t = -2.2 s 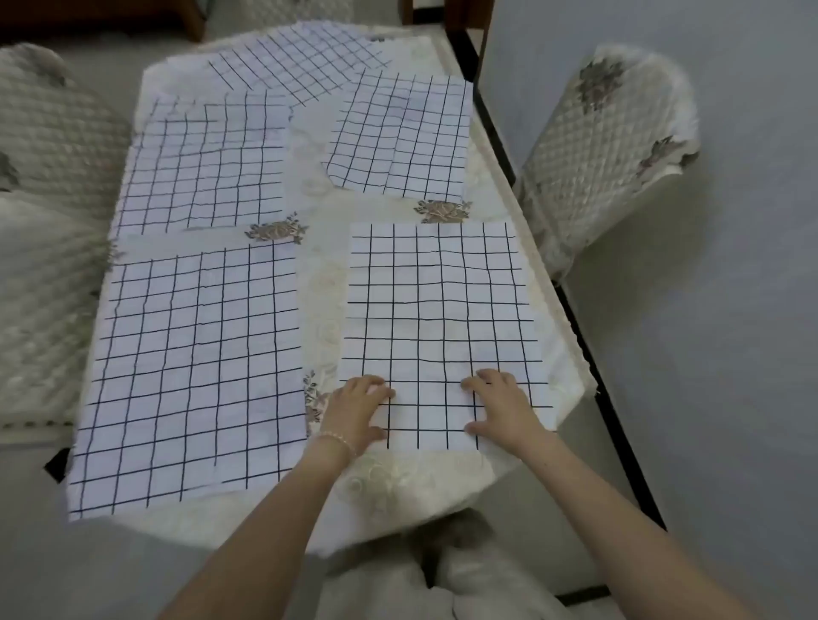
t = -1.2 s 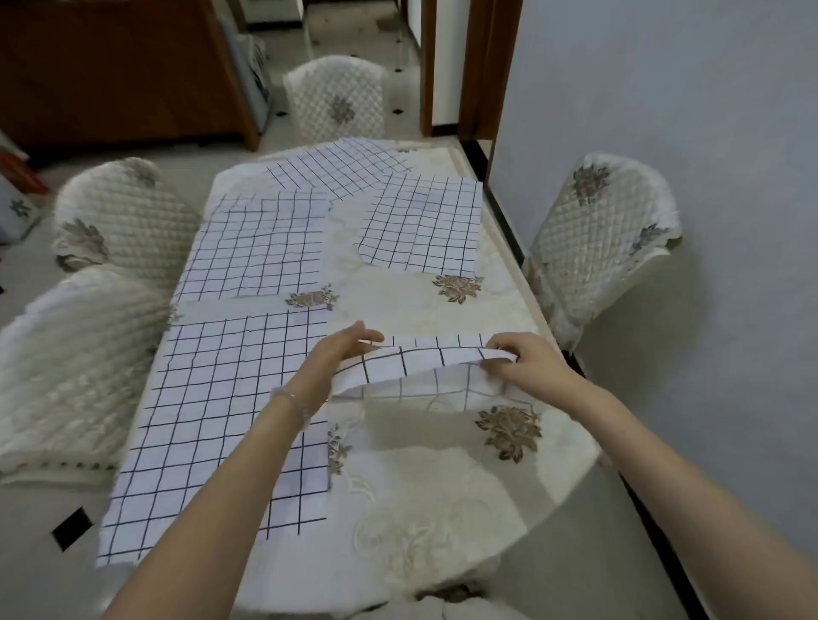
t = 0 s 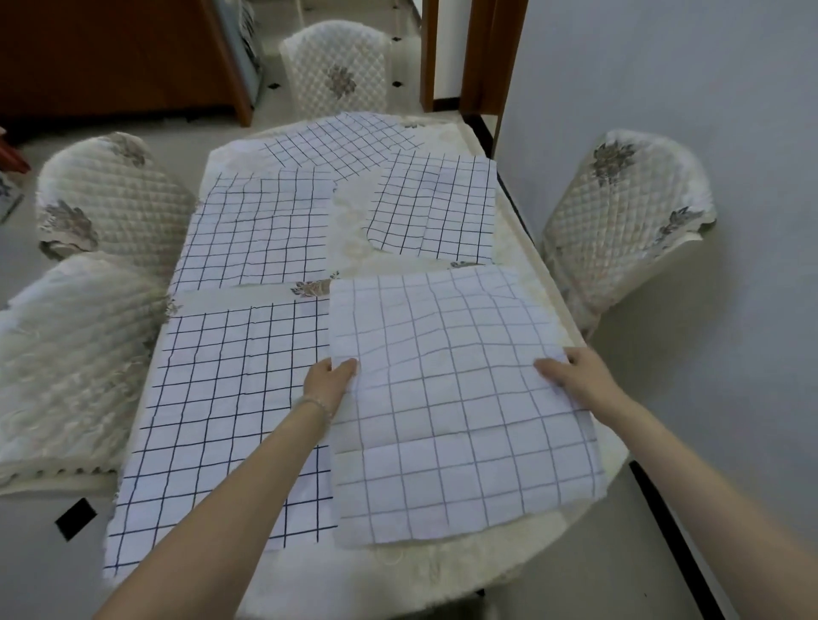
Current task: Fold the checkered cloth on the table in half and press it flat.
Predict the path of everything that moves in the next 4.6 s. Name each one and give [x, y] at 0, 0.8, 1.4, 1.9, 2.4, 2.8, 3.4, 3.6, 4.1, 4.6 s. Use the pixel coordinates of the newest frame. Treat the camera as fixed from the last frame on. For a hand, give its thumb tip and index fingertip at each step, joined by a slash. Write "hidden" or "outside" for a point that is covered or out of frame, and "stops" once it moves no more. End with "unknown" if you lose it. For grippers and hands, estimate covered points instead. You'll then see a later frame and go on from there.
left hand: [356, 359]/[356, 370] [400, 376]/[392, 351] [386, 358]/[377, 336] [377, 327]/[366, 305] [428, 424]/[421, 400] [400, 448]/[388, 417] [423, 538]/[425, 526] [425, 496]/[423, 500] [406, 472]/[404, 473] [384, 431]/[376, 436]
right hand: [537, 362]/[541, 377] [480, 366]/[491, 346] [473, 345]/[480, 323] [468, 315]/[475, 294] [433, 408]/[436, 380] [511, 430]/[514, 399] [462, 534]/[454, 492] [475, 528]/[461, 489] [526, 451]/[527, 453] [545, 397]/[565, 404]

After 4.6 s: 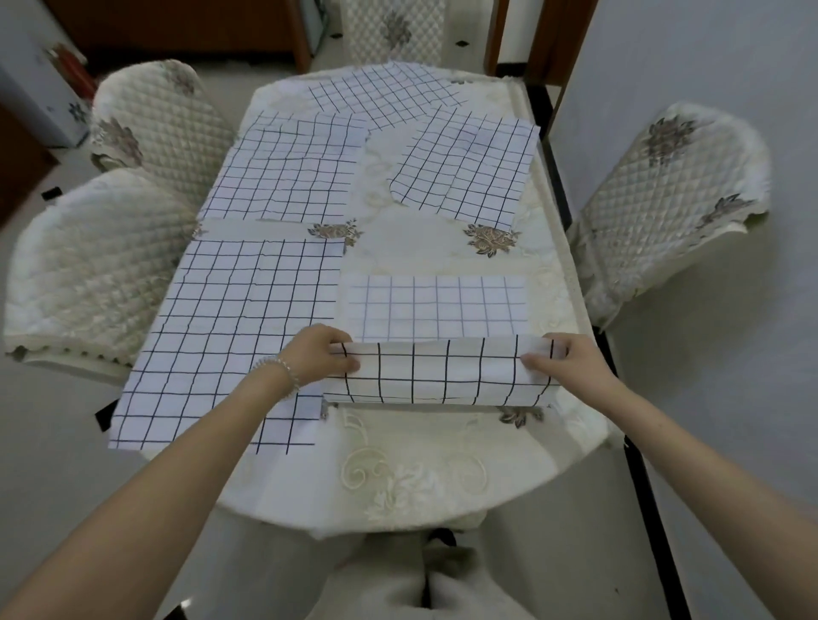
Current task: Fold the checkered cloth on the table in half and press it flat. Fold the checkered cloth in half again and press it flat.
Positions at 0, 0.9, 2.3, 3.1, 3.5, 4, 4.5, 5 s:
white checkered cloth: [438, 348] [434, 335] [432, 324] [433, 322] [436, 314] [474, 297] [477, 325] [475, 329]
left hand: [359, 364]/[350, 366] [364, 291]/[356, 276] [389, 345]/[385, 319] [351, 358]/[331, 357] [357, 321]/[354, 323] [488, 332]/[484, 329] [442, 352]/[446, 343] [428, 357]/[427, 346]
right hand: [523, 358]/[541, 367] [495, 290]/[511, 281] [459, 341]/[468, 316] [470, 343]/[482, 319] [470, 339]/[482, 317] [480, 289]/[481, 297] [518, 335]/[524, 336] [517, 350]/[525, 341]

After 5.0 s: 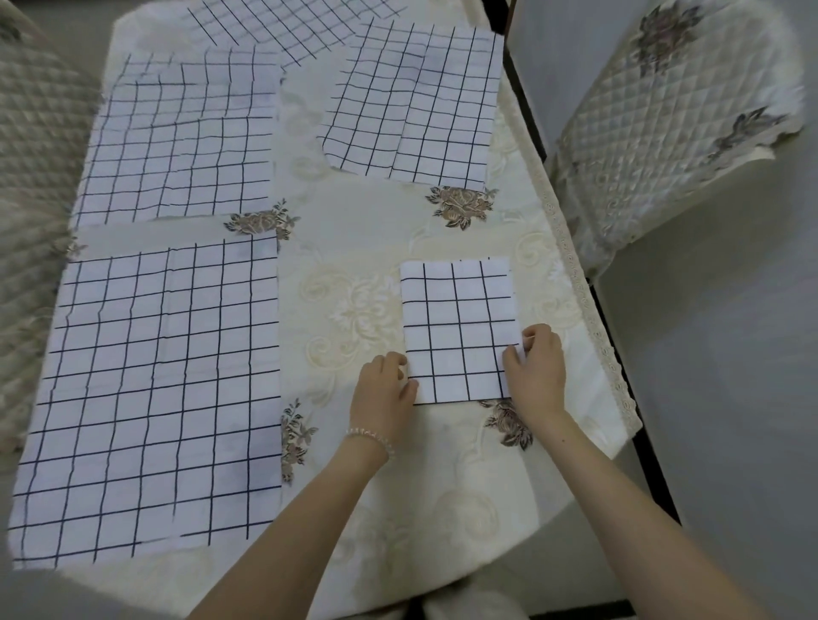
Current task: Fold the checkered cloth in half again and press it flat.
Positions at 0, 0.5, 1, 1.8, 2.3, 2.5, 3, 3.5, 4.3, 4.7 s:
white checkered cloth: [459, 331] [460, 329] [460, 329] [460, 324] [471, 360] [464, 363] [463, 367] [456, 365] [474, 392] [450, 407]
left hand: [406, 380]/[402, 364] [427, 369]/[411, 343] [436, 311]/[421, 280] [424, 263]/[420, 262] [423, 348]/[425, 342] [415, 392]/[418, 384] [402, 381]/[419, 365] [436, 376]/[416, 343] [425, 395]/[416, 403] [419, 437]/[412, 446]
right hand: [513, 352]/[522, 340] [457, 337]/[463, 303] [479, 331]/[490, 296] [478, 333]/[487, 297] [521, 327]/[512, 318] [514, 371]/[508, 363] [504, 381]/[491, 355] [469, 356]/[472, 322] [445, 452]/[454, 393] [465, 449]/[469, 404]

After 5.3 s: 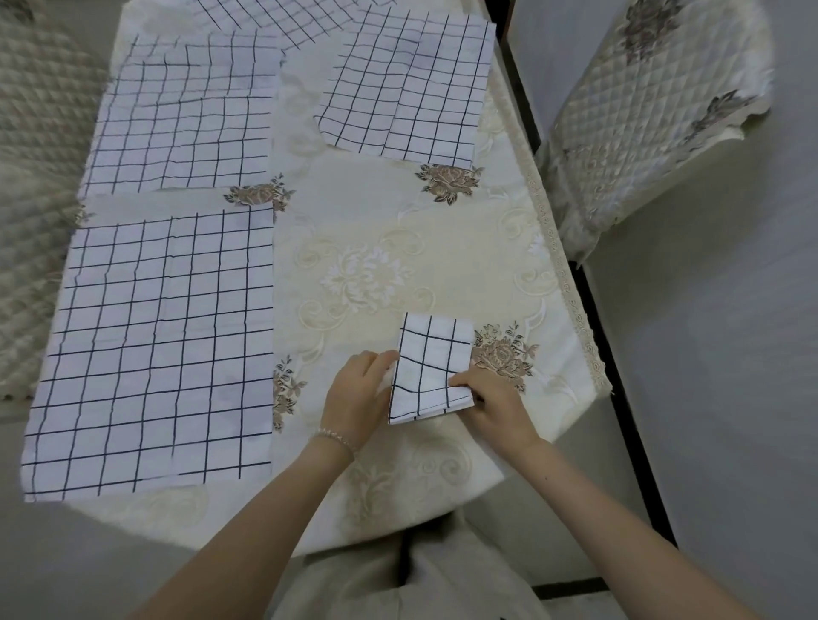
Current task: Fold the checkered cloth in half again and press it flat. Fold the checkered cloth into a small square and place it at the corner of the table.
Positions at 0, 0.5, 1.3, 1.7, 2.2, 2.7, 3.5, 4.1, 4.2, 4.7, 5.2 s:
white checkered cloth: [431, 366] [433, 350] [426, 345] [423, 338] [423, 338] [435, 346] [509, 278] [503, 286] stops
left hand: [384, 383]/[396, 359] [399, 375]/[392, 377] [393, 369]/[385, 360] [392, 366]/[396, 344] [400, 364]/[395, 324] [383, 343]/[386, 323] [477, 280]/[474, 261] [489, 302]/[487, 265] [483, 293]/[478, 258] [319, 334]/[295, 298] [180, 393]/[164, 358]
right hand: [452, 398]/[448, 387] [460, 369]/[473, 385] [460, 337]/[476, 351] [399, 346]/[401, 314] [442, 346]/[450, 315] [455, 341]/[466, 340] [534, 283]/[553, 284] [501, 292]/[513, 263] [505, 287]/[515, 256] [405, 305]/[405, 267] [248, 367]/[244, 330]

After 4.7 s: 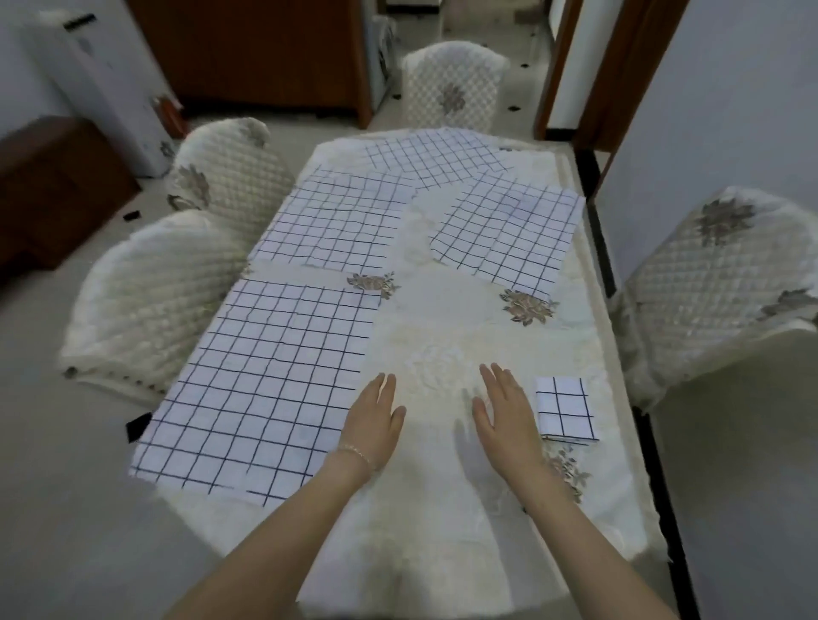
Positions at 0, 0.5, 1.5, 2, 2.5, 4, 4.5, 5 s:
white checkered cloth: [268, 381] [268, 381] [269, 358] [260, 378] [300, 404] [317, 394] [315, 408] [296, 416]
left hand: [400, 401]/[388, 368] [279, 419]/[275, 388] [201, 404]/[202, 412] [207, 371]/[200, 381] [202, 411]/[219, 415] [214, 418]/[223, 428] [219, 399]/[226, 411] [186, 438]/[201, 411]
right hand: [476, 397]/[482, 366] [339, 412]/[344, 382] [262, 422]/[265, 432] [304, 407]/[304, 411] [361, 368]/[359, 366] [385, 454]/[382, 463] [380, 446]/[383, 445] [396, 494]/[381, 476]

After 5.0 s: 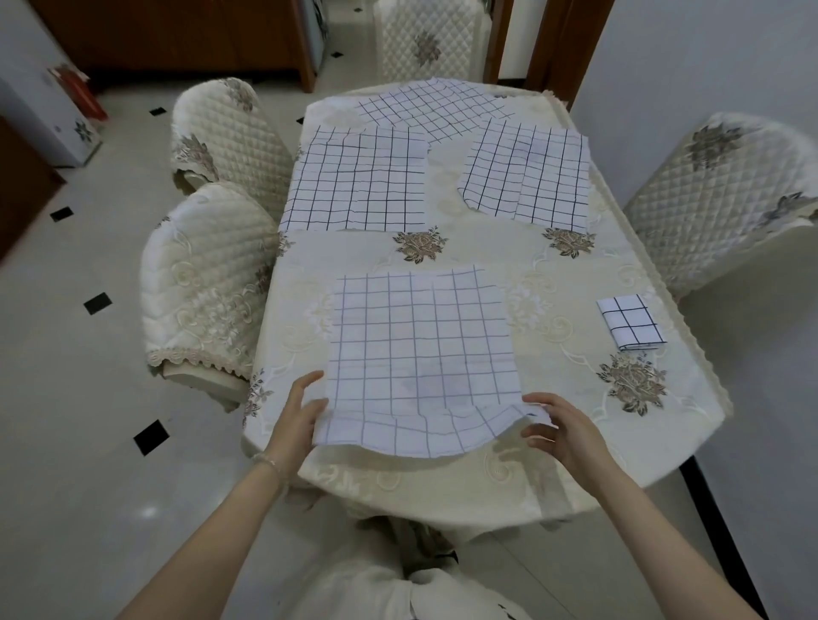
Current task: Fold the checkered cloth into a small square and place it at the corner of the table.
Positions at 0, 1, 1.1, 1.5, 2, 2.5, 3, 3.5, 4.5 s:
white checkered cloth: [422, 364] [418, 329] [416, 336] [410, 371] [410, 359] [414, 359] [406, 360] stops
left hand: [326, 403]/[328, 376] [349, 322]/[350, 309] [340, 328]/[344, 319] [328, 352]/[323, 360] [330, 323]/[326, 329] [341, 335]/[342, 314] [379, 348]/[376, 326] [349, 350]/[343, 326] [442, 385]/[438, 358]
right hand: [543, 410]/[524, 399] [482, 316]/[481, 314] [483, 326]/[482, 313] [486, 353]/[490, 360] [482, 317]/[490, 321] [483, 323]/[494, 318] [481, 318]/[497, 312] [426, 324]/[438, 304] [461, 371]/[470, 344]

